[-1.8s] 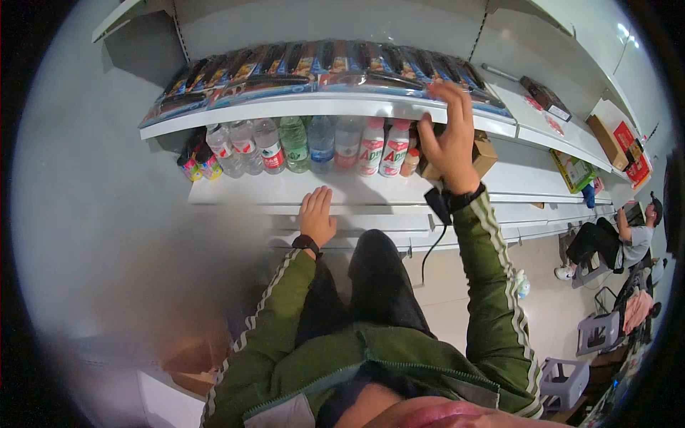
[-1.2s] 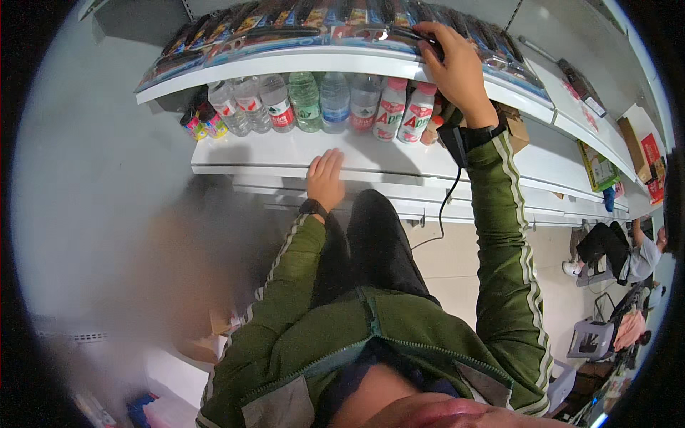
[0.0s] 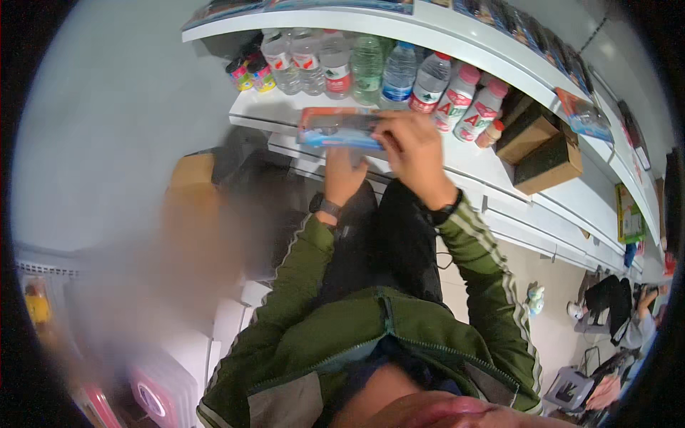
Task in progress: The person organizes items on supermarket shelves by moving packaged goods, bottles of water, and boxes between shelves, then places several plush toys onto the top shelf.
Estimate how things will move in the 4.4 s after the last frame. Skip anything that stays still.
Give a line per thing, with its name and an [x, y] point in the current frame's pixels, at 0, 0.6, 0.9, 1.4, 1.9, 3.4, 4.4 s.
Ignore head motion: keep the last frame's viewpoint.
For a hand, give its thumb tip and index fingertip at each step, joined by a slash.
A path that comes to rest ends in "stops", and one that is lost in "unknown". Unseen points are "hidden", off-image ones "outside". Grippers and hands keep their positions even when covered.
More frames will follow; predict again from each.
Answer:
knife in blue blister pack: [351, 128] [270, 112] [266, 106] [272, 107] stops
knife in blue blister pack: [584, 116] [584, 116] [584, 116] [584, 116] [571, 110] [359, 116] [346, 118]
left hand: [365, 158]/[355, 140] [283, 132]/[273, 107] [280, 132]/[270, 103] [279, 136]/[263, 108] [282, 138]/[264, 107] [296, 135]/[275, 102] [281, 134]/[264, 106]
right hand: [385, 134]/[386, 129] [290, 113]/[288, 112] [286, 112]/[286, 107] [345, 136]/[343, 119] [582, 120]/[591, 98] [326, 113]/[331, 102] [572, 76]/[574, 73]

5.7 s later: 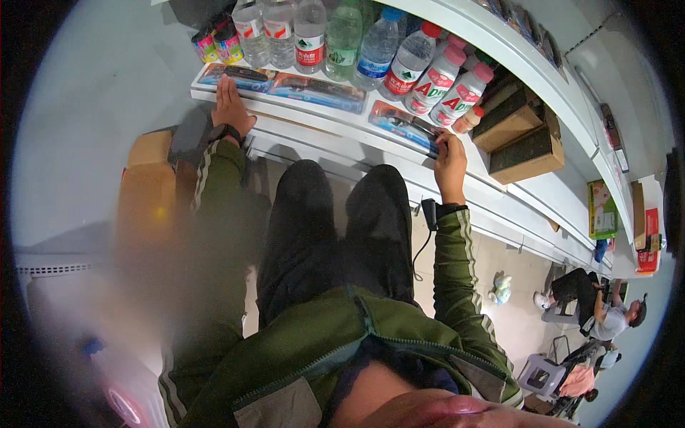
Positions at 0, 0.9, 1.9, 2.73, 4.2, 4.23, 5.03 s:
knife in blue blister pack: [554, 54] [554, 54] [554, 54] [554, 54] [554, 54] [554, 54] [563, 66]
brown and black cardboard box: [526, 154] [526, 154] [526, 154] [541, 176] hidden hidden hidden
left hand: [247, 109]/[233, 75] [276, 111]/[264, 72] [324, 141]/[332, 100] [322, 131]/[324, 104] [319, 124]/[316, 105] [318, 126]/[316, 106] [322, 134]/[327, 103]
right hand: [445, 145]/[442, 139] [429, 136]/[436, 123] [447, 142]/[454, 132] [514, 178]/[534, 187] [527, 161]/[528, 157] [525, 168]/[527, 163] [566, 82]/[568, 80]

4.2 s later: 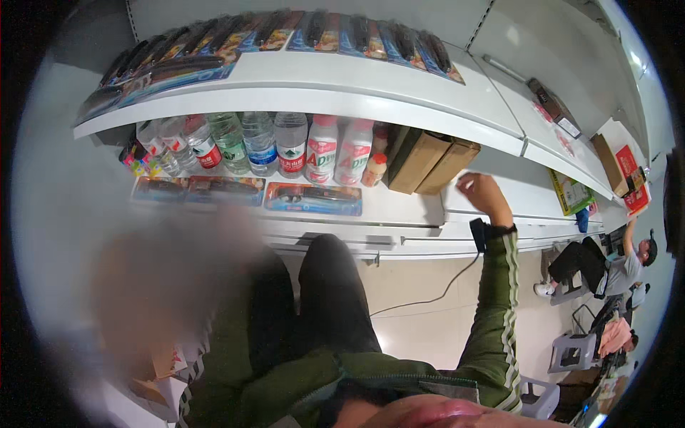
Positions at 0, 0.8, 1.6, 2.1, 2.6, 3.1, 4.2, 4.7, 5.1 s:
knife in blue blister pack: [438, 56] [452, 62] [434, 208] [401, 202] stops
brown and black cardboard box: [448, 166] [448, 166] [448, 166] [448, 166] [444, 164] [452, 159] [503, 16] outside [446, 2]
right hand: [461, 186]/[462, 179] [462, 80]/[466, 75] [470, 209]/[481, 204] [436, 202]/[442, 196] [439, 158]/[472, 141] [436, 156]/[463, 145] [497, 43]/[523, 34] [436, 5]/[466, 14] [423, 31]/[438, 35]

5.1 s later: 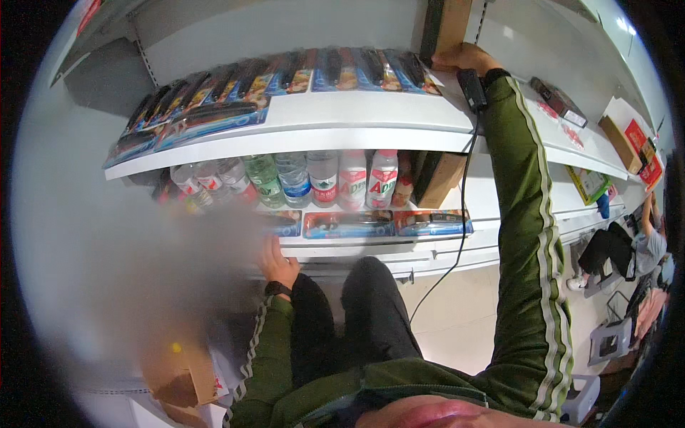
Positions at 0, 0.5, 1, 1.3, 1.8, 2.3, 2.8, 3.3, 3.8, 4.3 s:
brown and black cardboard box: [445, 27] [432, 43] [426, 40] [426, 40] [426, 40] [426, 40] [426, 40] [426, 40] [426, 40] [408, 21]
brown and black cardboard box: [439, 179] [439, 179] [439, 179] [439, 179] [444, 169] [510, 244] [489, 38] [451, 34] [473, 30] [448, 23]
right hand: [428, 55]/[442, 56] [443, 60]/[448, 56] [477, 27]/[468, 26] [451, 181]/[467, 172] [429, 185]/[453, 171] [496, 185]/[481, 184] [482, 47]/[501, 47] [462, 46]/[469, 44] [455, 54]/[465, 58] [397, 41]/[401, 30]

